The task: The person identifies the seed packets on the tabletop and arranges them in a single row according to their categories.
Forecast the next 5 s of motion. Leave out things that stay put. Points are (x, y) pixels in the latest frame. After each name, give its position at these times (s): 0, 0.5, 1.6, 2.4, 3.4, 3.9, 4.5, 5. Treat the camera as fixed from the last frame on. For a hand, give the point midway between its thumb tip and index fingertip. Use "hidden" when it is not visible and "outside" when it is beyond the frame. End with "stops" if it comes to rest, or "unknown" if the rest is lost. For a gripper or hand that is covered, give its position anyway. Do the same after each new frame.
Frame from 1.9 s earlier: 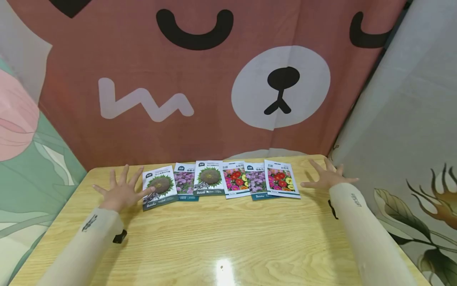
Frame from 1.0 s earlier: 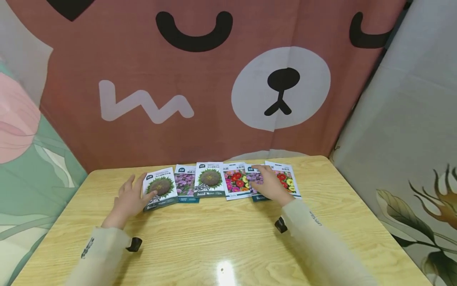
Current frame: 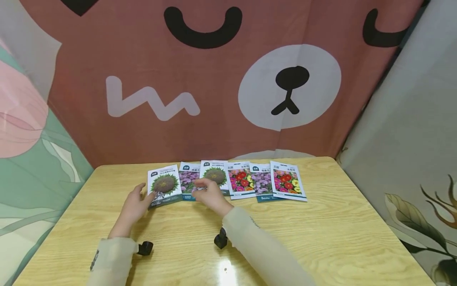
sunflower seed packet: (164, 185) (164, 185) (160, 194) (150, 212) (143, 225) stops
left hand: (150, 188) (152, 188) (145, 199) (135, 213) (128, 226) (129, 225) (128, 225) (129, 221)
right hand: (194, 187) (181, 189) (180, 195) (168, 213) (161, 225) stops

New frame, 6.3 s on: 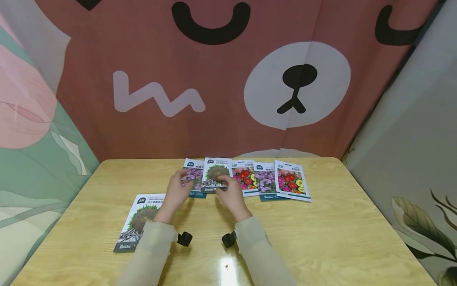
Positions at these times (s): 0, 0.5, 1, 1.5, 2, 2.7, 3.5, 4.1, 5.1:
sunflower seed packet: (217, 175) (217, 174) (217, 173) (216, 171) (215, 169) (210, 180) (200, 197) (194, 210) (184, 219)
left hand: (191, 176) (206, 176) (204, 175) (207, 175) (205, 176) (195, 186) (183, 201) (178, 212) (166, 221)
right hand: (219, 184) (221, 186) (222, 187) (222, 184) (221, 182) (225, 178) (218, 185) (213, 197) (203, 207)

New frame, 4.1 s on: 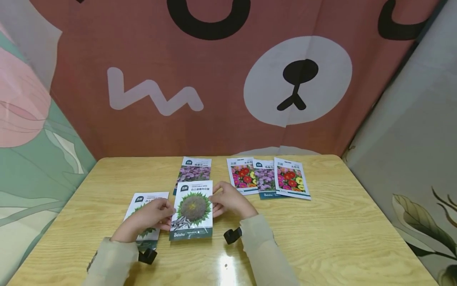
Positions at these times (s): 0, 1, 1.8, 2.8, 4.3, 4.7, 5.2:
sunflower seed packet: (193, 209) (182, 219) (179, 220) stops
left hand: (176, 212) (165, 220) (163, 220) (165, 221) (183, 186) (179, 177) (183, 178)
right hand: (211, 196) (201, 207) (199, 210) (199, 215) (208, 187) (211, 182) (208, 180)

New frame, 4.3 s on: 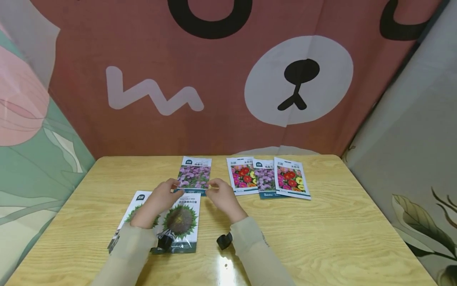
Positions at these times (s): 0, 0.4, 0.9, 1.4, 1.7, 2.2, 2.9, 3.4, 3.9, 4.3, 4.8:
purple flower seed packet: (194, 175) (194, 175) (194, 175) (195, 174) (197, 174) (197, 173) (195, 171) (193, 173) (205, 181) (209, 193) (213, 203)
left hand: (183, 186) (179, 176) (183, 177) (184, 176) (183, 176) (181, 174) (177, 172) (178, 169) (189, 176) (193, 184) (198, 193)
right hand: (208, 187) (211, 182) (208, 179) (209, 183) (210, 181) (213, 181) (212, 179) (213, 177) (224, 183) (229, 196) (233, 207)

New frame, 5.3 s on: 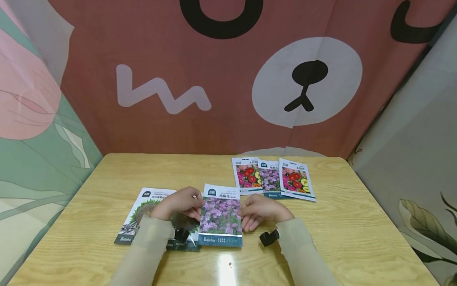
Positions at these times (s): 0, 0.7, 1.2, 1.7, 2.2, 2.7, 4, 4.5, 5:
left hand: (205, 205) (204, 212) (204, 213) (203, 214) (205, 209) (213, 196) (264, 184) (268, 186) (268, 185)
right hand: (241, 217) (240, 224) (240, 224) (240, 225) (239, 224) (248, 206) (275, 187) (276, 194) (277, 194)

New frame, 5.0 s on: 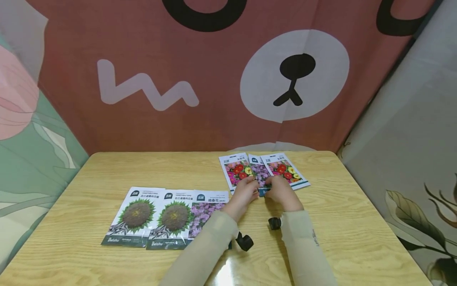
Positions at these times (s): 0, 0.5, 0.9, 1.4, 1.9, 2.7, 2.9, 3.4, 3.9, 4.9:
purple flower seed packet: (260, 175) (259, 177) (260, 175) (257, 175) (257, 175) (258, 191) (259, 197) (256, 208) (252, 214) (247, 218)
left hand: (258, 181) (261, 183) (262, 183) (256, 179) (252, 180) (246, 197) (246, 202) (241, 210) (237, 217) (232, 221)
right hand: (267, 190) (267, 186) (266, 185) (264, 182) (267, 178) (275, 172) (274, 173) (272, 180) (266, 187) (261, 194)

